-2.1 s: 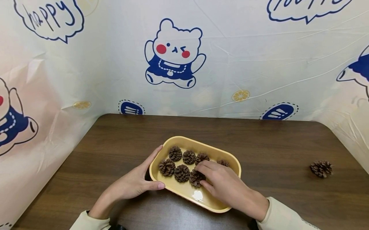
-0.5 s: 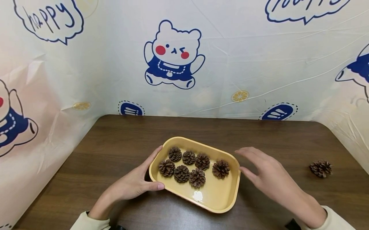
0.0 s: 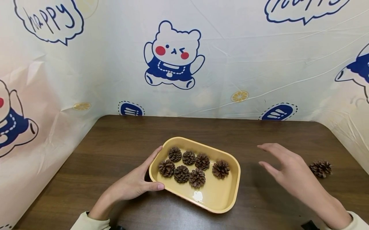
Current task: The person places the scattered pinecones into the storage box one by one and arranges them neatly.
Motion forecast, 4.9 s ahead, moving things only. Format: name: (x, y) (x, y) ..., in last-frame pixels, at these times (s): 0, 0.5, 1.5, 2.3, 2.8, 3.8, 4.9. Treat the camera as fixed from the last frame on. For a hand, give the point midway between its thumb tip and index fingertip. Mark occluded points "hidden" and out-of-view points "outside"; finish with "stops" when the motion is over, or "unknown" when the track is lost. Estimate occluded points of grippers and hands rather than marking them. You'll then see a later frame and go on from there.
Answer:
brown pinecone: (321, 169) (321, 169) (321, 169) (320, 169) (319, 169) (305, 161) (279, 159)
right hand: (254, 156) (282, 153) (311, 155) (318, 163) (318, 164) (301, 160) (274, 160)

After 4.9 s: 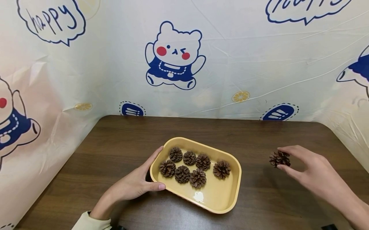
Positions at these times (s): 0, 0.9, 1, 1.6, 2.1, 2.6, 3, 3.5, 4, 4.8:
brown pinecone: (280, 159) (253, 166) (248, 168) (229, 176) (219, 182) (216, 184) stops
right hand: (275, 160) (246, 166) (242, 168) (220, 177) (212, 183) (208, 185) stops

